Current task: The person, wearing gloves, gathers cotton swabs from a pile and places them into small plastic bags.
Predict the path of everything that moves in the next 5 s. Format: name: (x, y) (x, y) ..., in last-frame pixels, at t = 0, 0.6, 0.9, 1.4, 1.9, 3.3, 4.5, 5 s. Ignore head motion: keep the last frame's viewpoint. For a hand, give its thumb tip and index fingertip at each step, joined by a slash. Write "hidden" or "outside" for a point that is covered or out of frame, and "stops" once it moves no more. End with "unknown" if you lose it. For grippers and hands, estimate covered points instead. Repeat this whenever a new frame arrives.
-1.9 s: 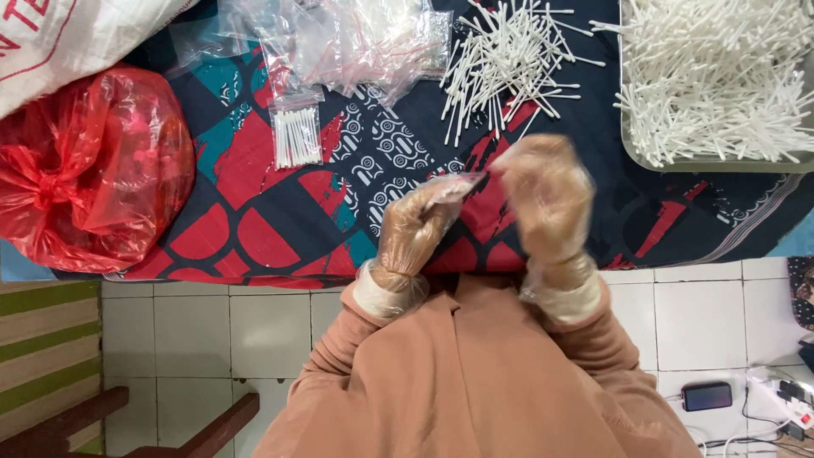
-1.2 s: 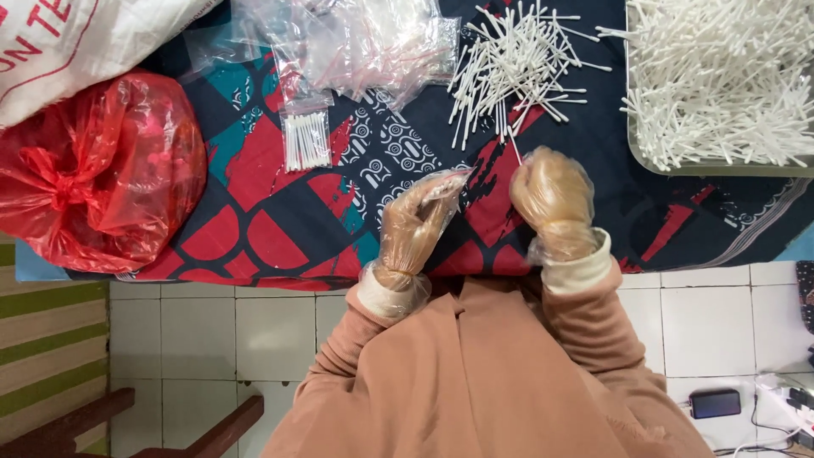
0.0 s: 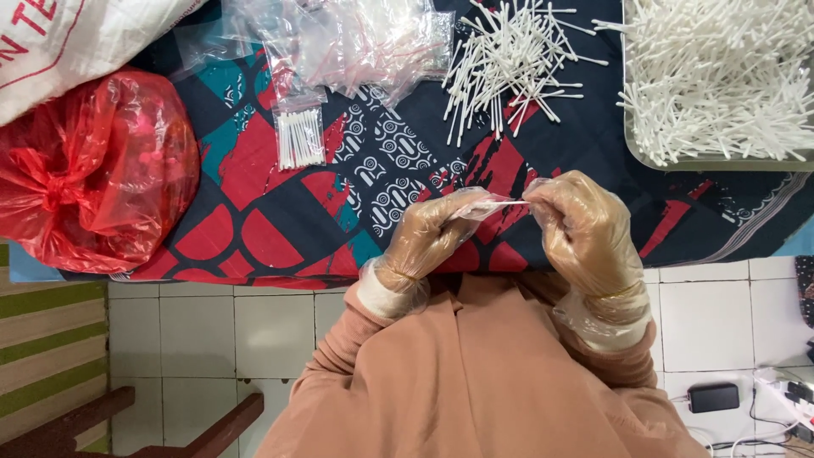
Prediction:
small zip bag of cotton swabs: (476, 209) (457, 193) (458, 194) (452, 187) (460, 186) (476, 208) (458, 194) (468, 203)
white cotton swab: hidden hidden hidden (506, 133) (531, 168) (499, 196) hidden hidden
white cotton swab: hidden hidden hidden hidden (522, 145) (522, 145) (512, 176) (508, 169)
left hand: (478, 212)/(491, 199) (467, 203)/(473, 187) (459, 201)/(470, 185) (459, 197)/(465, 177) (462, 198)/(475, 175) (484, 210)/(498, 196) (463, 197)/(466, 193) (470, 203)/(473, 199)
right hand: (532, 195)/(523, 198) (517, 153)/(509, 148) (487, 138)/(501, 130) (513, 148)/(524, 151) (556, 190)/(560, 181) (511, 183)/(516, 180) (525, 197)/(533, 194) (508, 181)/(507, 170)

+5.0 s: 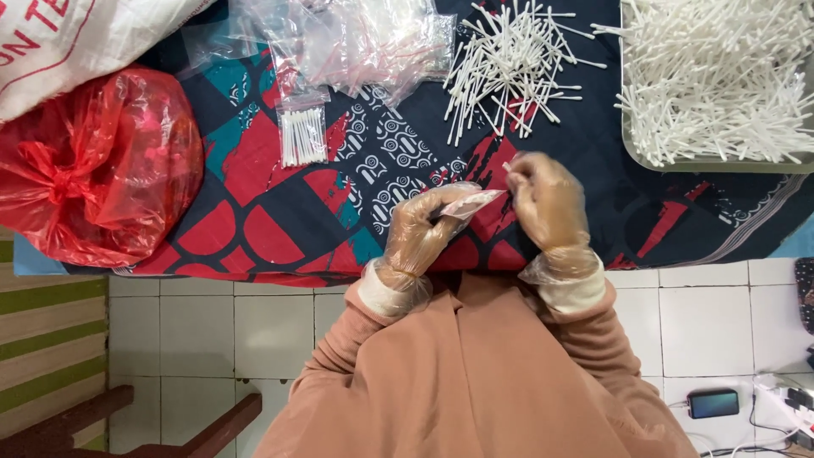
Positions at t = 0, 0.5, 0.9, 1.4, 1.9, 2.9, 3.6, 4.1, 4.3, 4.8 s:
small zip bag of cotton swabs: (471, 204) (476, 212) (471, 210) (473, 215) (475, 213) (476, 220) (477, 218) (489, 214) stops
white cotton swab: (510, 170) (496, 205) hidden hidden hidden hidden hidden hidden hidden hidden
left hand: (473, 203)/(476, 199) (484, 217)/(486, 204) (475, 215)/(480, 205) (477, 208)/(481, 202) (483, 205)/(485, 201) (475, 210)/(476, 204) (479, 203)/(478, 203) (481, 201)/(479, 196) (482, 203)/(481, 197) (488, 208)/(493, 201)
right hand: (510, 183)/(509, 172) (496, 199)/(515, 197) (475, 203)/(474, 199) (496, 200)/(490, 194) (493, 203)/(493, 205) (495, 216)/(488, 217) (491, 225)/(488, 223) (512, 201)/(506, 200) (515, 199)/(510, 200) (494, 200)/(495, 207)

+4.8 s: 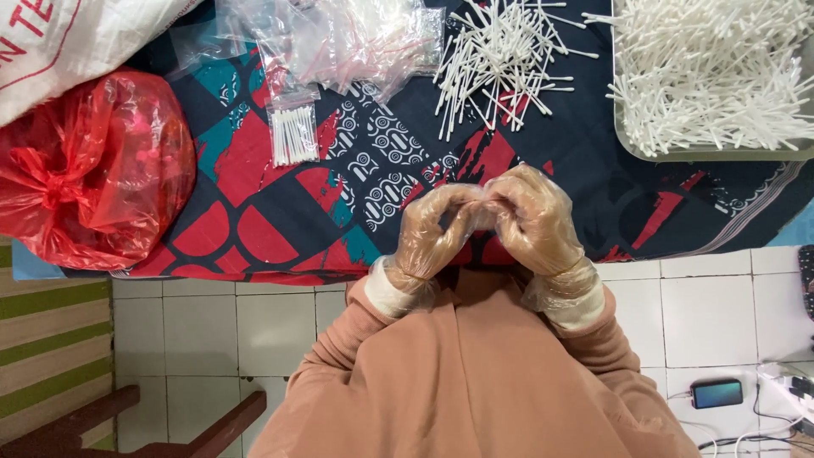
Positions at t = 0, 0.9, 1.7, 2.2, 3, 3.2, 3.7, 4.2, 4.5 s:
small zip bag of cotton swabs: (482, 214) (490, 190) (472, 195) (451, 188) (165, 84) (181, 91) (178, 63) (200, 58) (211, 69)
small zip bag of cotton swabs: (294, 130) (294, 130) (294, 130) (294, 130) (294, 130) (294, 130) (279, 128) (261, 113) (245, 111)
left hand: (480, 203)/(485, 196) (489, 189)/(492, 179) (488, 188)/(488, 179) (462, 188)/(462, 179) (270, 119)/(256, 105) (277, 128)/(260, 114) (270, 154)/(252, 120) (268, 149)/(254, 117) (269, 153)/(257, 128)
right hand: (486, 195)/(487, 201) (490, 189)/(476, 181) (471, 202)/(487, 198) (452, 208)/(459, 197) (297, 115)/(293, 91) (282, 120)/(281, 55) (285, 146)/(275, 112) (285, 129)/(274, 105) (292, 139)/(279, 115)

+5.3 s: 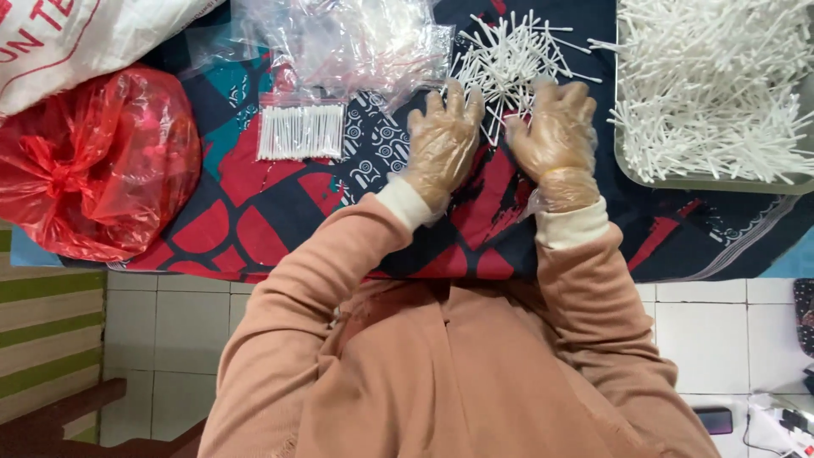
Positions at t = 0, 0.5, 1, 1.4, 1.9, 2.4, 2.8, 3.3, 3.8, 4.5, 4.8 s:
white cotton swab: hidden hidden hidden hidden hidden hidden hidden hidden hidden (468, 217) (475, 198)
left hand: (469, 121)/(471, 86) (470, 139)/(473, 126) (481, 138)/(486, 98) (487, 124)/(486, 91) (475, 162)/(462, 173) (457, 170)/(440, 159) (463, 152)/(440, 151) (445, 142)/(435, 147) (449, 181)/(445, 173) (465, 186)/(462, 184) (455, 173)/(455, 168)
right hand: (515, 124)/(539, 87) (516, 126)/(525, 121) (512, 122)/(510, 116) (506, 126)/(502, 123) (491, 169)/(491, 164) (470, 156)/(482, 134) (478, 148)/(487, 145) (500, 140)/(504, 139) (491, 139)/(493, 136) (497, 133)/(497, 129) (505, 131)/(503, 127)

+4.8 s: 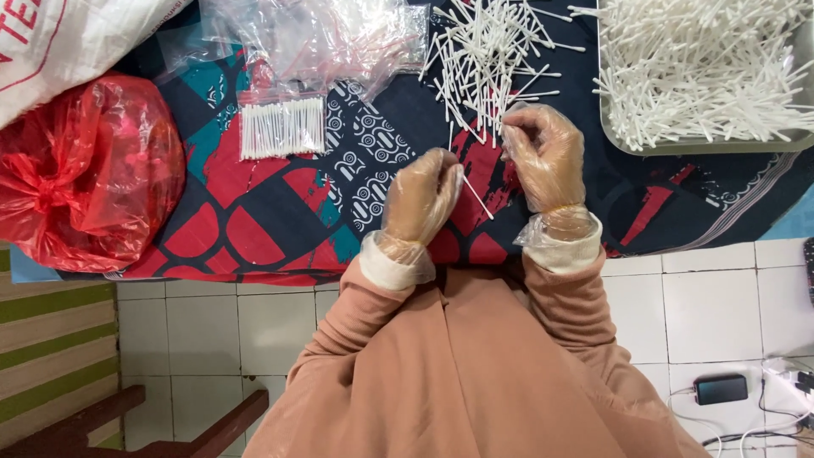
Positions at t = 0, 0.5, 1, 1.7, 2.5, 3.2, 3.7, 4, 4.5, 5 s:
white cotton swab: (477, 196) (481, 203) (477, 203) (436, 189) stops
white cotton swab: (500, 135) (481, 162) (488, 186) (442, 187) stops
white cotton swab: (450, 137) (450, 137) (450, 137) (450, 137) (445, 124) (448, 165) (477, 170) (463, 192) stops
left hand: (456, 171)/(457, 166) (473, 175)/(473, 174) (493, 221)/(470, 165) (447, 169)/(436, 150) (440, 138)/(433, 146) (445, 149)/(448, 139) (469, 187)/(471, 190) (453, 152)/(443, 154) (461, 136)/(462, 128) (461, 131)/(461, 132)
right hand: (508, 127)/(505, 123) (500, 146)/(504, 136) (485, 163)/(478, 158) (471, 153)/(461, 138) (473, 152)/(460, 141) (452, 192)/(449, 190) (478, 145)/(486, 143) (462, 174)/(466, 164) (479, 147)/(482, 149) (503, 127)/(504, 130)

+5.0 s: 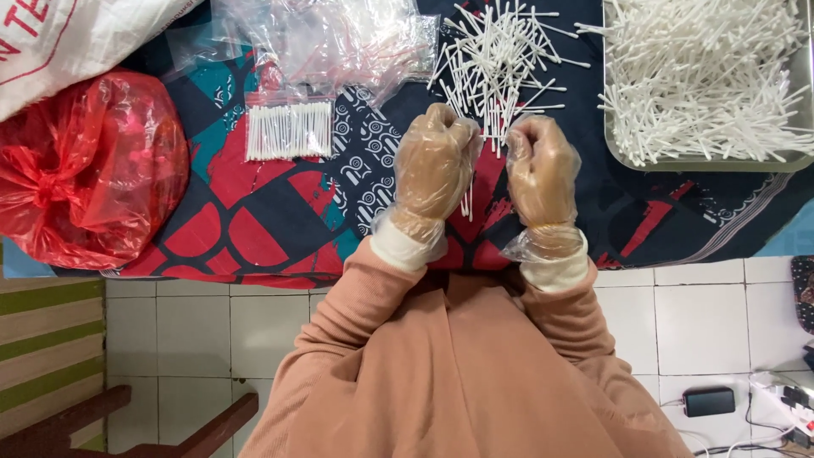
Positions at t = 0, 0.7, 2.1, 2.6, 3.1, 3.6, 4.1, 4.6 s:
white cotton swab: hidden hidden hidden hidden (471, 145) (467, 136) (470, 135) (488, 143)
white cotton swab: hidden hidden hidden hidden (464, 135) (456, 139) (447, 142) (437, 146)
left hand: (471, 138)/(471, 139) (447, 194)/(440, 173) (452, 137)/(445, 120) (460, 130)/(450, 117) (459, 131)/(457, 129) (471, 142)/(449, 116) (425, 121)/(438, 126) (456, 156)/(461, 158)
right hand: (513, 136)/(514, 138) (459, 232)/(472, 201) (464, 138)/(475, 135) (481, 127)/(491, 133) (483, 150)/(478, 142) (496, 132)/(501, 128) (499, 137)/(509, 128) (482, 145)/(504, 127)

